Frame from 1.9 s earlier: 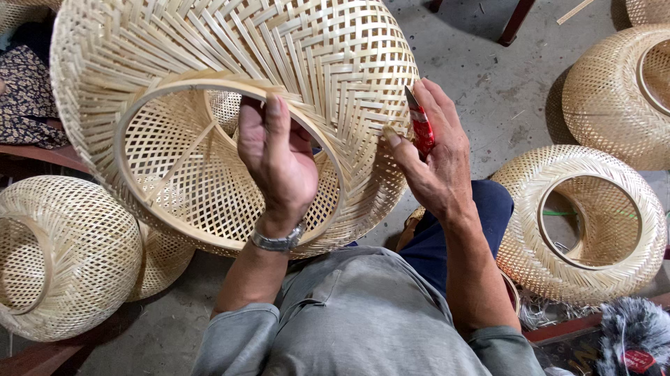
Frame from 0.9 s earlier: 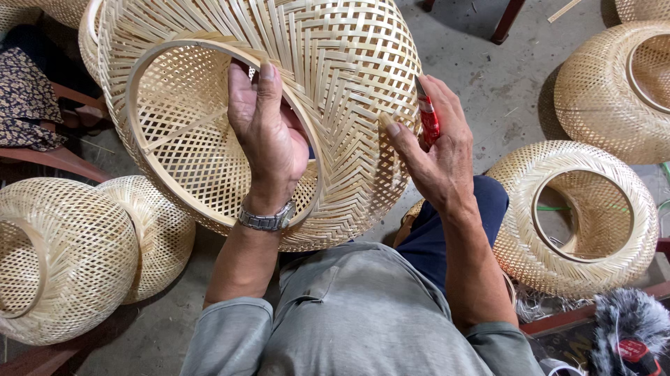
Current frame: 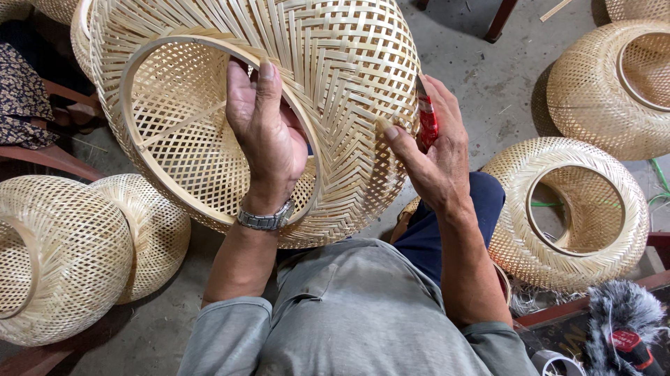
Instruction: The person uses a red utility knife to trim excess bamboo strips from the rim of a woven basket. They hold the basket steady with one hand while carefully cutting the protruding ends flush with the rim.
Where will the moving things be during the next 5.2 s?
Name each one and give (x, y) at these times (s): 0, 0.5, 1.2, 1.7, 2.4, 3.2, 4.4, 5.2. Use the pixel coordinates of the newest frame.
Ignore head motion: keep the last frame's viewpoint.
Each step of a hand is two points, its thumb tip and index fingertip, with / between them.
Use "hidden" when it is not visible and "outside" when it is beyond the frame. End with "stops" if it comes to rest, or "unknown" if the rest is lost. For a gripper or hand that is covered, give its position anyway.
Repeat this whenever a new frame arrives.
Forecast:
large woven bamboo basket: (256, 104) (257, 106) (222, 75) (240, 89) (241, 84) (206, 91) (208, 87) (196, 71)
red utility knife: (427, 123) (429, 127) (390, 163) (401, 158) (410, 151) (403, 137) (414, 126) (388, 131)
left hand: (268, 72)/(260, 38) (270, 71)/(263, 38) (242, 52)/(231, 17) (263, 61)/(263, 41) (262, 55)/(262, 35) (264, 71)/(206, 32) (275, 85)/(220, 47) (303, 101)/(245, 65)
right hand: (386, 129)/(408, 81) (385, 131)/(404, 89) (351, 159)/(381, 107) (360, 145)/(371, 127) (365, 141)/(382, 130) (358, 133)/(376, 116) (369, 124)/(388, 94) (351, 127)/(358, 103)

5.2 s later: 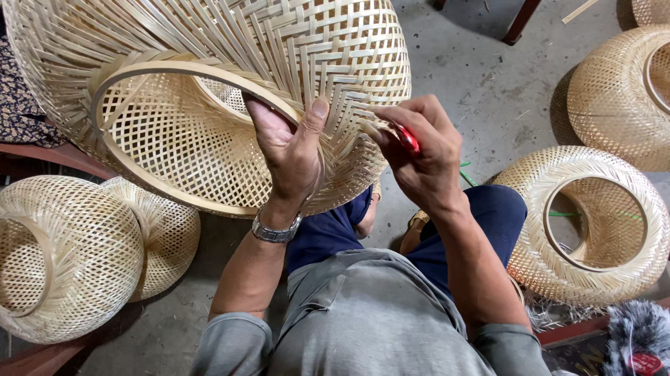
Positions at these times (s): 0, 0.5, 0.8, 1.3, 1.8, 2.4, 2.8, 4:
large woven bamboo basket: (215, 73) (217, 78) (220, 73) (242, 79) (240, 74) (247, 57) (197, 53) (228, 79)
red utility knife: (407, 139) (400, 132) (436, 113) (448, 105) (435, 148) (403, 170) (439, 164) (367, 129)
left hand: (320, 105)/(263, 68) (323, 113)/(264, 65) (327, 115)/(273, 72) (179, 68)/(222, 60) outside/(281, 12) (350, 16)/(340, 37) (342, 74)/(327, 90) (216, 148)/(213, 99)
right hand: (369, 134)/(378, 110) (363, 123)/(368, 105) (383, 106)/(412, 74) (396, 135)/(443, 43) (388, 141)/(428, 80) (377, 165)/(402, 134) (415, 150)/(428, 132) (363, 124)/(360, 109)

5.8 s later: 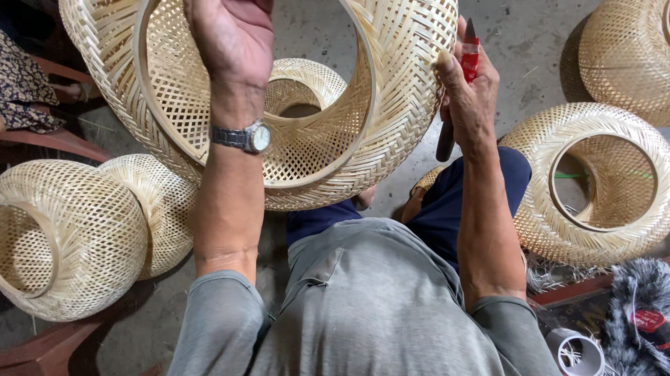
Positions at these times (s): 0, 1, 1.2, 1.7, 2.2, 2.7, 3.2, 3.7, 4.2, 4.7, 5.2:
large woven bamboo basket: (262, 63) (245, 66) (236, 67) (223, 76) (182, 92) (177, 87) stops
red utility knife: (463, 78) (428, 42) (455, 73) (386, 143) (360, 139) (348, 139) (350, 137) (373, 136) (379, 124) (352, 131) (367, 137)
left hand: outside (341, 68)/(328, 12) (330, 55)/(316, 14) (316, 62)/(289, 12) (299, 62)/(288, 42) (297, 69)/(281, 48) (301, 77)/(286, 60) (303, 72)/(291, 56) (307, 74)/(299, 63) (305, 74)/(295, 59) (301, 70)/(287, 49)
right hand: (442, 60)/(455, 24) (401, 16)/outside (471, 39)/(461, 11) (382, 152)/(389, 111) (346, 150)/(346, 113) (343, 145)/(336, 117) (346, 146)/(341, 118) (342, 149)/(333, 113) (351, 138)/(336, 108) (341, 146)/(334, 114) (350, 167)/(331, 115)

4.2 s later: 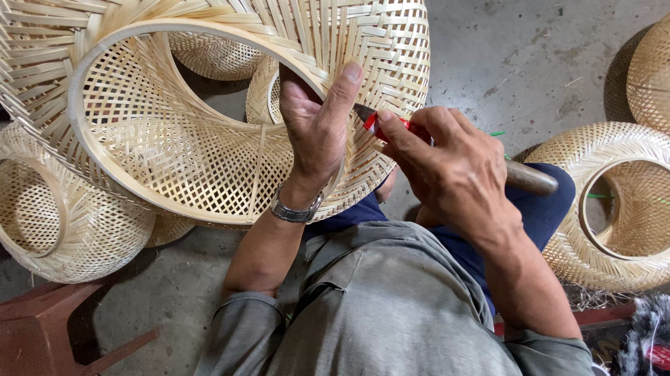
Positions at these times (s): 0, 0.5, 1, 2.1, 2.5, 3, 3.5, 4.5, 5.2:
large woven bamboo basket: (211, 78) (210, 78) (208, 80) (211, 78) (211, 79) (231, 70) (303, 64) stops
red utility knife: (424, 138) (393, 144) (407, 147) (410, 151) (407, 150) (408, 144) (444, 137) (443, 170) (431, 154)
left hand: (351, 75)/(343, 61) (349, 74)/(338, 55) (345, 70)/(330, 44) (347, 68)/(336, 47) (346, 73)/(338, 59) (344, 101)/(348, 89) (372, 114)/(375, 64) (392, 127)/(408, 88) (393, 136)/(407, 90)
right hand: (390, 148)/(379, 116) (379, 158)/(375, 123) (382, 175)/(371, 122) (385, 175)/(370, 125) (391, 172)/(372, 120) (384, 158)/(376, 117) (433, 160)/(445, 108) (419, 171)/(407, 122) (399, 161)/(402, 125)

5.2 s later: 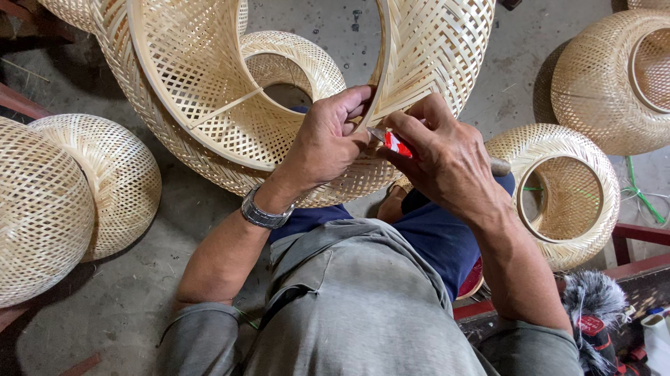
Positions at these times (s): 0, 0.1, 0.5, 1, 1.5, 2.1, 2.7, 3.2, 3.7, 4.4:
large woven bamboo basket: (291, 61) (291, 61) (291, 59) (294, 57) (294, 57) (291, 53) (290, 54) (299, 55) (309, 59) (304, 59)
red utility knife: (414, 149) (414, 149) (411, 145) (411, 143) (409, 149) (407, 149) (489, 139) (470, 143) (418, 167) (413, 162)
left hand: (376, 133)/(389, 89) (375, 131)/(391, 90) (380, 130)/(391, 90) (367, 133)/(386, 93) (380, 129)/(380, 107) (383, 136)/(381, 108) (366, 120)/(376, 100) (372, 125)/(384, 97) (378, 131)/(388, 102) (377, 136)/(388, 104)
right hand: (383, 157)/(387, 121) (384, 157)/(388, 121) (379, 154)/(384, 118) (377, 154)/(384, 118) (380, 156)/(379, 125) (378, 155)/(380, 126) (438, 127)/(472, 99) (422, 136)/(468, 99) (396, 167)/(389, 125) (391, 164)/(386, 129)

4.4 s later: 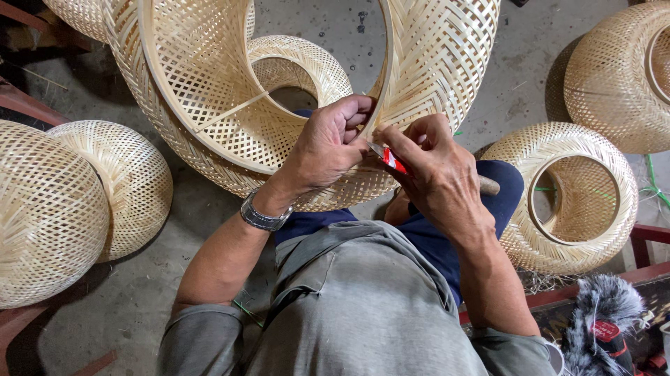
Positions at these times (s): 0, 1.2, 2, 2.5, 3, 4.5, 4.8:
large woven bamboo basket: (301, 63) (317, 58) (308, 56) (296, 58) (312, 49) (312, 30) (309, 40)
red utility knife: (410, 165) (479, 142) (477, 155) (475, 157) (462, 148) (510, 114) (480, 126)
left hand: (374, 139)/(386, 106) (382, 146)/(380, 96) (403, 117)/(414, 92) (399, 121)/(389, 75) (379, 19)/outside (356, 17)/outside (355, 16)/outside
right hand: (389, 167)/(383, 131) (436, 142)/(493, 81) (427, 159)/(489, 94) (423, 167)/(486, 94) (411, 153)/(474, 93) (449, 131)/(524, 43) (427, 132)/(495, 59)

